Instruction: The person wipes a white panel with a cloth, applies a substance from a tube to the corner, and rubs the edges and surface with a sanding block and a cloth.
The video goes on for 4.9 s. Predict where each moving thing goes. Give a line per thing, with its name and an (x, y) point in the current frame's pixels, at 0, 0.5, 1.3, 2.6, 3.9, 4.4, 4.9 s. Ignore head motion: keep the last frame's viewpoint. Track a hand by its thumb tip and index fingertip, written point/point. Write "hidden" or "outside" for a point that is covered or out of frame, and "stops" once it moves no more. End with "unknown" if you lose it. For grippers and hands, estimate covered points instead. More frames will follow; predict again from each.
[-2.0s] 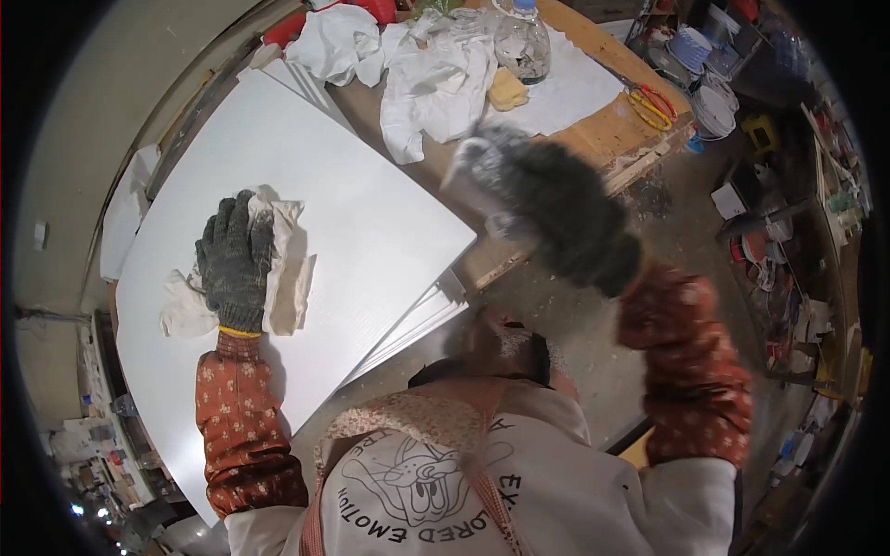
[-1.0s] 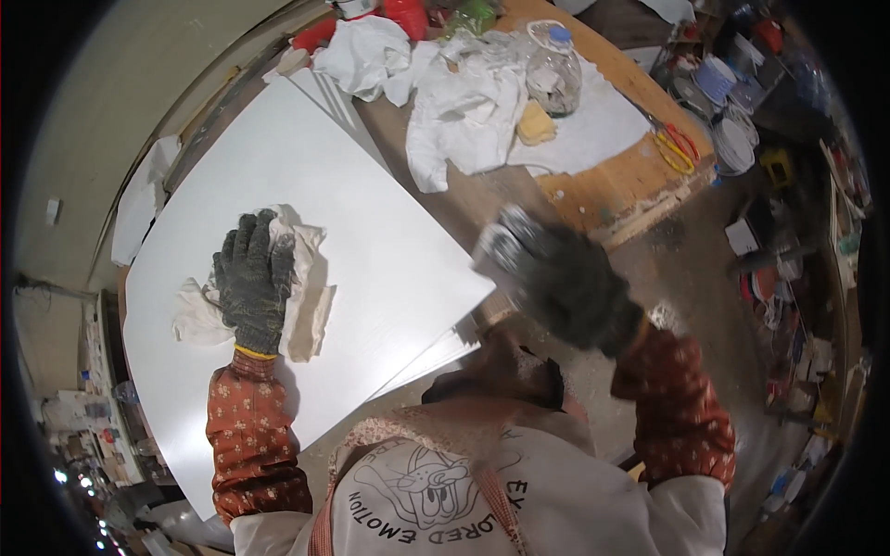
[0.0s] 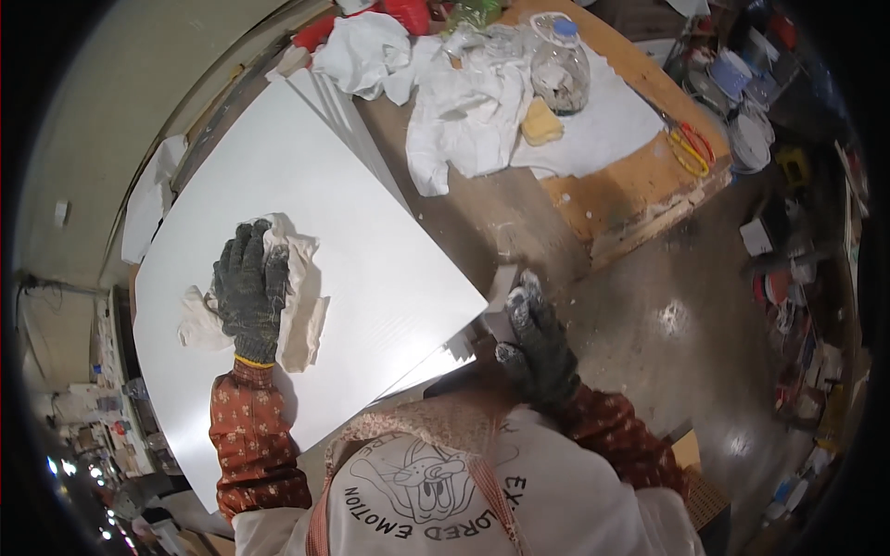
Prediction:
off-white cloth rag: (295, 293) (289, 295) (211, 313) (188, 494) (216, 532) stops
grey sanding block: (502, 302) (487, 286) (254, 88) hidden hidden hidden (127, 368)
large white panel: (299, 278) (273, 276) (211, 277) (174, 395) (169, 444) stops
left hand: (276, 252)/(260, 228) (273, 258)/(252, 227) (255, 276)/(232, 245) (181, 489)/(168, 481) (205, 511)/(206, 507) (204, 503)/(208, 495) (204, 503)/(209, 495)
right hand: (512, 351)/(524, 299) (508, 328)/(501, 271) (259, 101)/(256, 89) (198, 195)/(198, 182) (128, 365)/(127, 350) (130, 364)/(128, 353) (127, 373)/(125, 360)

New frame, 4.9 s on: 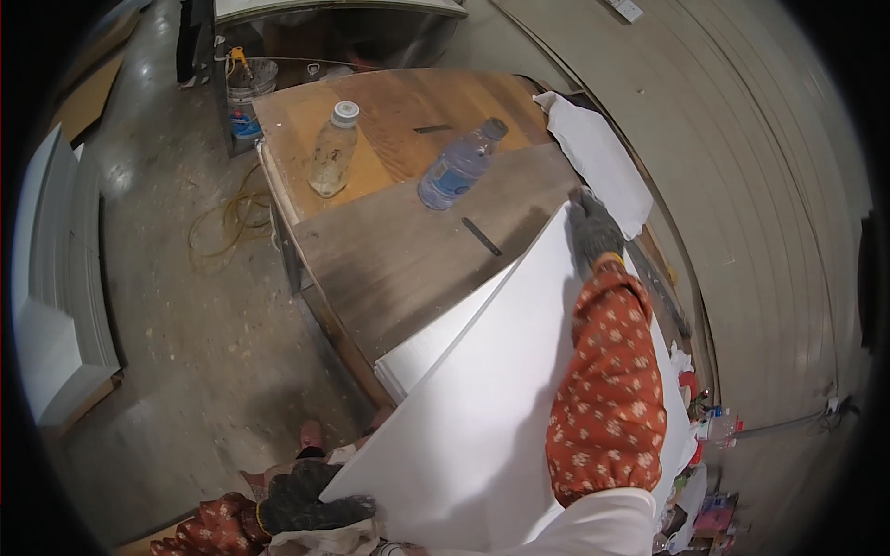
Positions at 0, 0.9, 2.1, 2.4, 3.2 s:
off-white cloth rag: (323, 543) (329, 531) (349, 516) (341, 528) (345, 522)
grey sanding block: (576, 199) (487, 275) (409, 355) (371, 380) (374, 386)
large white panel: (515, 410) (512, 411) (494, 468) (462, 485) (456, 483)
left hand: (368, 496)/(356, 465) (304, 480)/(345, 463) (374, 518)/(400, 511) (321, 524)/(382, 532) (299, 522)/(378, 529)
right hand: (580, 207)/(585, 198) (482, 323)/(478, 293) (422, 405)/(396, 374) (394, 407)/(355, 377) (397, 416)/(356, 395)

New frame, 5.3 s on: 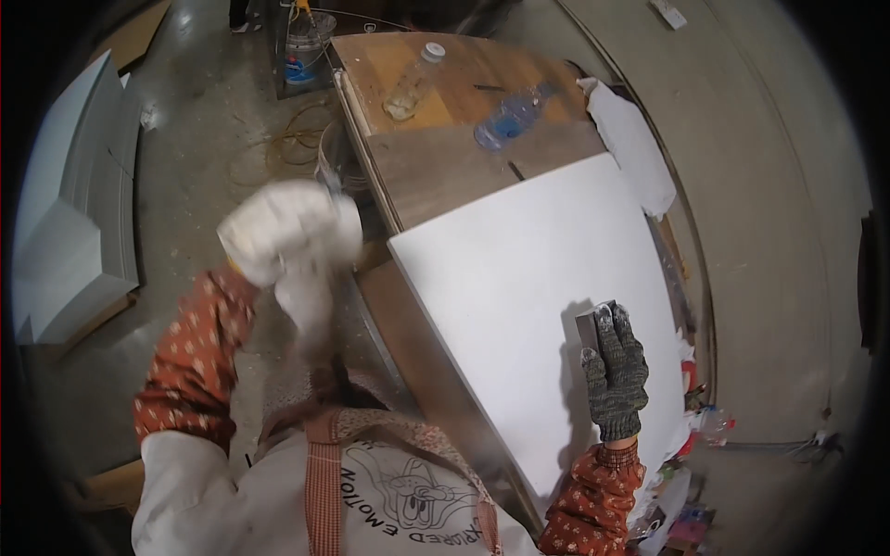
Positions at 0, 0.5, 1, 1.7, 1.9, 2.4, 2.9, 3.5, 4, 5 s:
off-white cloth rag: (296, 243) (488, 135) (481, 156) (482, 161) (488, 162) (503, 199) (506, 192) (509, 180) (521, 186) (336, 202)
grey sanding block: (590, 334) (448, 230) (443, 156) (420, 198) (403, 173) (419, 203) (462, 245) (545, 347) (577, 416) (589, 519)
large white panel: (556, 306) (558, 222) (556, 205) (547, 231) (549, 234) (563, 259) (565, 271) (557, 281) (586, 292) (625, 421)
left hand: (271, 243)/(287, 229) (516, 139)/(537, 127) (523, 140)/(531, 137) (531, 144)/(534, 135) (533, 139)/(532, 129) (544, 188)/(566, 172) (548, 191)/(567, 172) (555, 191)/(570, 168) (560, 195)/(576, 171) (382, 160)/(368, 120)
right hand: (581, 345)/(596, 307) (442, 273)/(465, 222) (418, 189)/(455, 149) (380, 224)/(411, 183) (351, 194)/(385, 159) (372, 223)/(408, 187) (438, 274)/(476, 249) (495, 329)/(520, 306) (547, 410)/(577, 396) (582, 534)/(623, 520)

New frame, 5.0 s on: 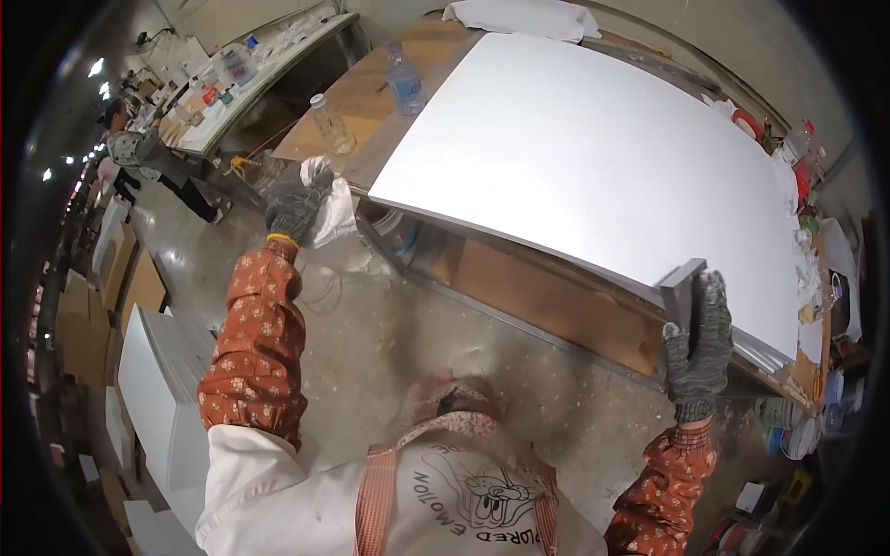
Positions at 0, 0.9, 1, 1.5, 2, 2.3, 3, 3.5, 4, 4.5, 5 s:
off-white cloth rag: (331, 208) (384, 168) (422, 170) (407, 171) (418, 170) (399, 160) (405, 149) (411, 139) (413, 135) (429, 128) (598, 139)
grey sanding block: (680, 293) (456, 231) (444, 221) (362, 216) (359, 207) (535, 251) (546, 209) (726, 283) (739, 285) (750, 291) (776, 317)
large white panel: (612, 174) (501, 138) (542, 147) (510, 140) (532, 150) (536, 153) (573, 159) (609, 160) (646, 178) (672, 180) (722, 217)
left hand: (330, 171)/(312, 163) (411, 140)/(407, 123) (448, 141)/(441, 131) (430, 148)/(427, 137) (439, 132)/(439, 125) (423, 126)/(419, 121) (429, 126)/(428, 118) (426, 121)/(430, 106) (428, 121)/(441, 107) (443, 113)/(452, 97) (645, 188)/(660, 161)
right hand: (686, 316)/(719, 274) (470, 262)/(455, 223) (467, 246)/(447, 209) (388, 240)/(380, 210) (377, 232)/(367, 206) (543, 280)/(540, 246) (540, 238)/(540, 214) (703, 294)/(725, 275) (716, 292)/(736, 275) (727, 300)/(747, 287) (765, 333)/(778, 313)

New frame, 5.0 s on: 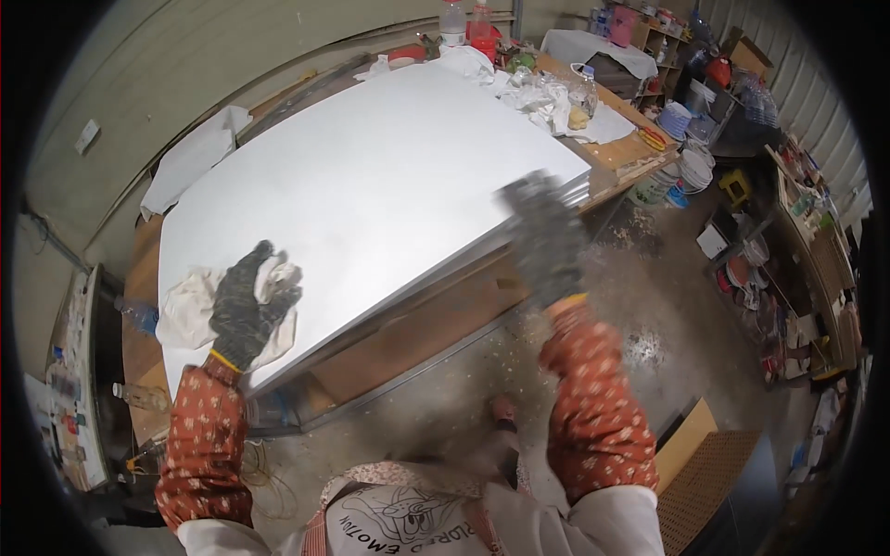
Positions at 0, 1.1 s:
off-white cloth rag: (209, 309) (396, 234)
grey sanding block: (517, 197) (554, 229)
large white panel: (369, 202) (477, 155)
left hand: (279, 283)/(269, 246) (437, 269)/(455, 223)
right hand: (523, 224)/(515, 190) (553, 250)/(564, 223)

